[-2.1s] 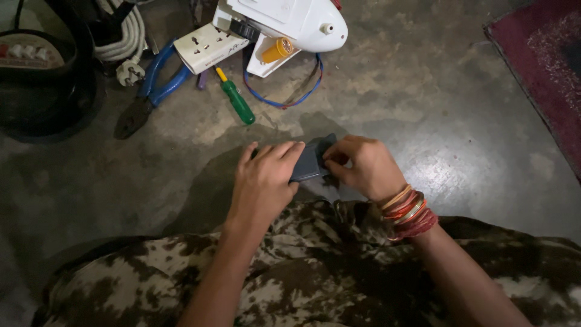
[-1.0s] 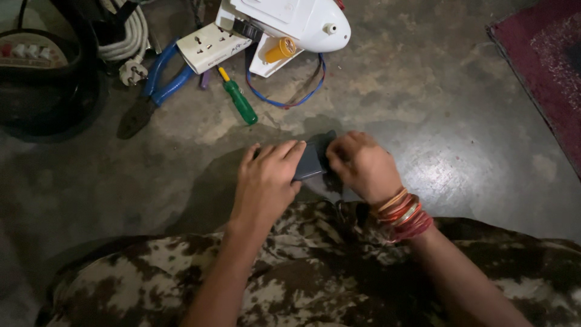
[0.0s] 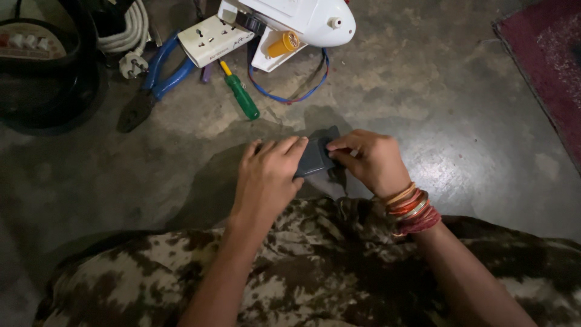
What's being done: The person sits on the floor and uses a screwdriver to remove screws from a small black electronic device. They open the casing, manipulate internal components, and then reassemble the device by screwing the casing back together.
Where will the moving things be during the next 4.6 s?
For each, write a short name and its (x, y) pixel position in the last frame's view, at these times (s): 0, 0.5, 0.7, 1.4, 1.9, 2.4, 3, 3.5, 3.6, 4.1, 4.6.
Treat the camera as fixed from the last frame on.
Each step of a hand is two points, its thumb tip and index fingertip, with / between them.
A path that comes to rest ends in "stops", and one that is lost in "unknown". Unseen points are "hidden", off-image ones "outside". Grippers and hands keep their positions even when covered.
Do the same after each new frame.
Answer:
right hand: (335, 156)/(331, 144) (330, 158)/(328, 145) (331, 159)/(330, 147) (330, 158)/(331, 148) (332, 159)/(329, 147) (339, 150)/(336, 142) (332, 153)/(330, 142) (333, 147)/(334, 138) (333, 149)/(332, 139) (347, 133)/(350, 126) (370, 169)/(374, 157)

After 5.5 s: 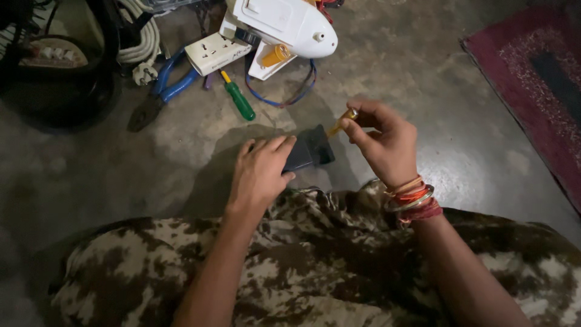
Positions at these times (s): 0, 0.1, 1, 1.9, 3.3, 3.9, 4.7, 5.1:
yellow tester screwdriver: (340, 125) (338, 126) (340, 126) (332, 129) (335, 132) (329, 138) (330, 135) (333, 132)
right hand: (345, 123)/(350, 104) (344, 124)/(350, 106) (347, 122)/(355, 103) (337, 128)/(342, 106) (340, 124)/(349, 110) (332, 131)/(340, 118) (336, 127)/(335, 114) (338, 135)/(336, 109)

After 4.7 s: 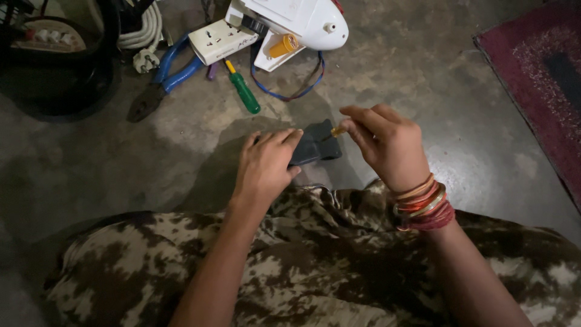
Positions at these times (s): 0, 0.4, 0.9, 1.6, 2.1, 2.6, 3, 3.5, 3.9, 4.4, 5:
right hand: (346, 122)/(345, 108) (347, 130)/(346, 104) (345, 129)/(353, 117) (345, 125)/(349, 110) (354, 131)/(347, 104) (353, 130)/(349, 103) (348, 125)/(348, 97) (349, 119)/(359, 106) (352, 127)/(353, 99) (350, 122)/(357, 105) (346, 123)/(358, 113)

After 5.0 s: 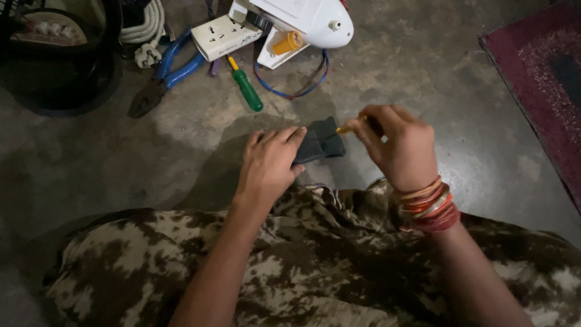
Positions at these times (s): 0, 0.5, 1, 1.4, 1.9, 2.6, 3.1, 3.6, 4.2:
small black electronic device: (310, 144) (311, 144) (310, 145) (310, 145) (311, 144) (311, 144) (306, 143) (219, 141) (230, 142)
yellow tester screwdriver: (343, 130) (343, 130) (340, 133) (341, 136) (343, 130) (345, 130) (347, 119) (325, 133) (359, 145)
green screwdriver handle: (248, 90) (248, 90) (248, 90) (248, 90) (248, 90) (248, 90) (248, 90) (248, 90) (264, 84)
screwdriver shaft with yellow sleeve: (232, 63) (232, 63) (232, 63) (232, 63) (232, 63) (232, 63) (232, 63) (232, 63) (255, 63)
left hand: (299, 168)/(300, 127) (299, 167)/(300, 127) (299, 166)/(300, 126) (299, 167)/(300, 127) (300, 166)/(302, 126) (300, 166)/(302, 127) (296, 165)/(293, 125) (226, 161)/(212, 122) (239, 163)/(223, 124)
right hand: (353, 123)/(365, 113) (347, 123)/(354, 109) (338, 129)/(354, 118) (343, 134)/(349, 122) (346, 124)/(361, 120) (356, 121)/(363, 112) (361, 113)/(373, 109) (340, 137)/(345, 131) (265, 101)/(274, 93)

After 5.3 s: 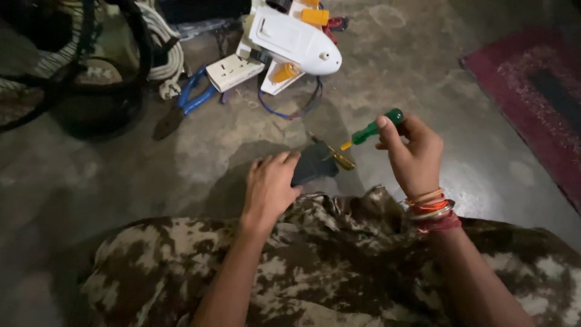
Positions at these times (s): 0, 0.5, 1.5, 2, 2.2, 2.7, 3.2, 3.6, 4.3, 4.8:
small black electronic device: (308, 165) (304, 164) (294, 177) stops
green screwdriver handle: (377, 127) (357, 135) (354, 140) (370, 138) (362, 142) (388, 92) (351, 138) (337, 142) stops
screwdriver shaft with yellow sleeve: (345, 146) (333, 152) (336, 166) (347, 159) (340, 156) (300, 117) (263, 126) (265, 128) (299, 133) (308, 132)
left hand: (298, 188)/(296, 152) (297, 189)/(295, 153) (333, 168)/(334, 163) (344, 156)/(340, 161) (336, 160)/(329, 162) (291, 126)/(288, 130) (277, 133)/(273, 128) (281, 134)/(278, 129) (319, 143)/(313, 133) (303, 121)/(309, 118)
right hand: (381, 120)/(382, 123) (350, 133)/(362, 127) (368, 125)/(353, 134) (395, 114)/(375, 126) (380, 122)/(363, 133) (415, 67)/(391, 77) (369, 128)/(362, 138) (357, 141)/(348, 144) (358, 140)/(349, 156) (359, 138)/(352, 156)

